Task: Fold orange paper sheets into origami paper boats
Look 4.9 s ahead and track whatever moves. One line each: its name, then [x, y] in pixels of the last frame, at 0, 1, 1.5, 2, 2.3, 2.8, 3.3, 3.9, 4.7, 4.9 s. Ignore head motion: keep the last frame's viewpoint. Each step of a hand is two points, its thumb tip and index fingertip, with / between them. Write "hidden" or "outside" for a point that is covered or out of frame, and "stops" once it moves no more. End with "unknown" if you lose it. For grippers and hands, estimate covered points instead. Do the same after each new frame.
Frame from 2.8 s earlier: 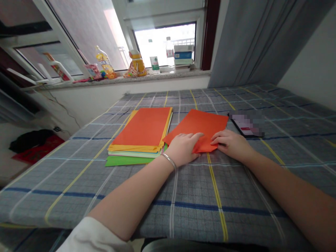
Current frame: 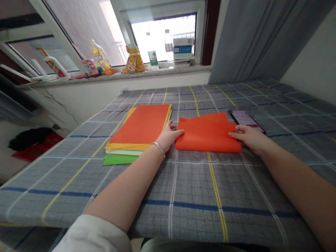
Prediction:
orange paper sheet: [207, 134] [209, 139] [209, 142] [209, 143] [211, 143] [211, 144] [210, 145] [206, 137] stops
left hand: [184, 130]/[173, 120] [188, 130]/[188, 130] [186, 129]/[185, 131] unknown

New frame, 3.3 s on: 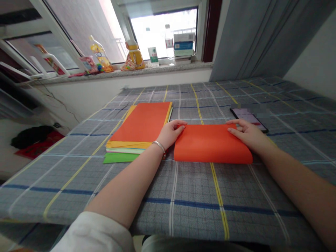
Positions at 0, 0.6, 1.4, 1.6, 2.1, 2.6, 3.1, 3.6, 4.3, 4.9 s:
orange paper sheet: [211, 143] [206, 136] stops
left hand: [184, 127]/[187, 125] [184, 123]/[186, 122] [183, 124]/[185, 124] [182, 125]/[185, 125] [184, 124]/[188, 123] [193, 129]/[195, 128] [205, 133]/[197, 130] [209, 137]/[200, 126] [209, 139]/[207, 129] [207, 138]/[207, 128]
right hand: [226, 130]/[224, 125] [220, 125]/[218, 124] [218, 123]/[217, 123] [218, 123]/[218, 124] [219, 123]/[219, 123] [219, 123]/[219, 123] [219, 123]/[219, 123] [219, 123]/[219, 123] [209, 142]/[206, 146] [211, 153]/[207, 157]

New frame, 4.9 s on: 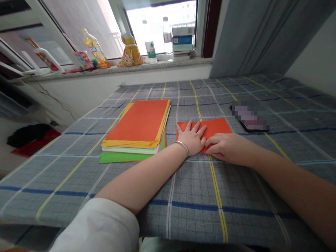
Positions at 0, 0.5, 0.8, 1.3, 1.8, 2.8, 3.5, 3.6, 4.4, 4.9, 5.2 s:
orange paper sheet: [207, 134] [207, 135] [207, 135] [207, 135] [207, 135] [206, 136] [203, 136] [203, 136] [203, 129] [203, 126] [203, 126]
left hand: [206, 136]/[206, 126] [212, 139]/[206, 126] [214, 142]/[207, 126] [217, 152]/[211, 129] unknown
right hand: [210, 152]/[206, 156] [221, 152]/[219, 157] [223, 151]/[222, 157] [229, 150]/[228, 159] [242, 149]/[236, 155] [209, 149]/[202, 135] [211, 150]/[202, 138] [211, 150]/[202, 138] [209, 140]/[209, 141] [210, 134]/[209, 135] [211, 134]/[211, 137]

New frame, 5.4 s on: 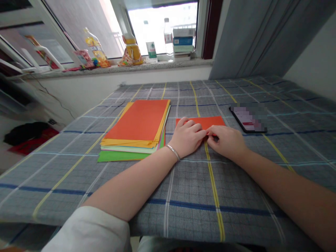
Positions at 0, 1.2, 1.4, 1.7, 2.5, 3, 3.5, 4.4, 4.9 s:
left hand: [205, 134]/[202, 136] [198, 132]/[199, 133] [202, 135]/[200, 136] [201, 136]/[200, 136] [181, 130]/[181, 129] [173, 127]/[173, 126] [172, 127]/[172, 127] [186, 129]/[190, 129] [177, 124]/[177, 109]
right hand: [211, 135]/[210, 137] [210, 136]/[210, 137] [207, 138]/[210, 140] [208, 138]/[212, 142] [212, 137]/[214, 141] [212, 137]/[215, 140] [213, 137]/[215, 140] [215, 142]/[209, 140] [210, 144]/[207, 143]

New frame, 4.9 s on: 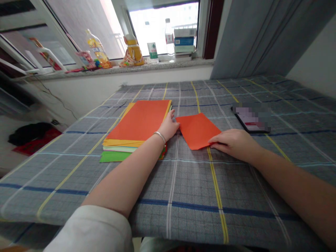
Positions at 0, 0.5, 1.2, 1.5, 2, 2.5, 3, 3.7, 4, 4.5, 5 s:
orange paper sheet: [200, 131] [205, 129] [212, 134] [214, 129] [210, 131] [210, 132] [210, 133] [206, 135] stops
right hand: [212, 145]/[210, 144] [215, 134]/[215, 133] [219, 128]/[218, 128] [224, 122]/[227, 112] [219, 126]/[220, 117] [220, 125]/[219, 119] [219, 125]/[217, 120] [213, 128]/[210, 125] [212, 128]/[208, 127] stops

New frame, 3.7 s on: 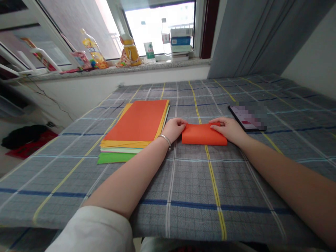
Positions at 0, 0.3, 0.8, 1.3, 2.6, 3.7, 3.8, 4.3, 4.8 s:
left hand: [184, 126]/[188, 125] [183, 128]/[187, 128] [183, 127]/[189, 130] [191, 130]/[187, 132] [189, 133]/[185, 130] [184, 126]/[187, 128] [184, 127]/[187, 128] [189, 131]/[188, 130] [195, 137]/[192, 130]

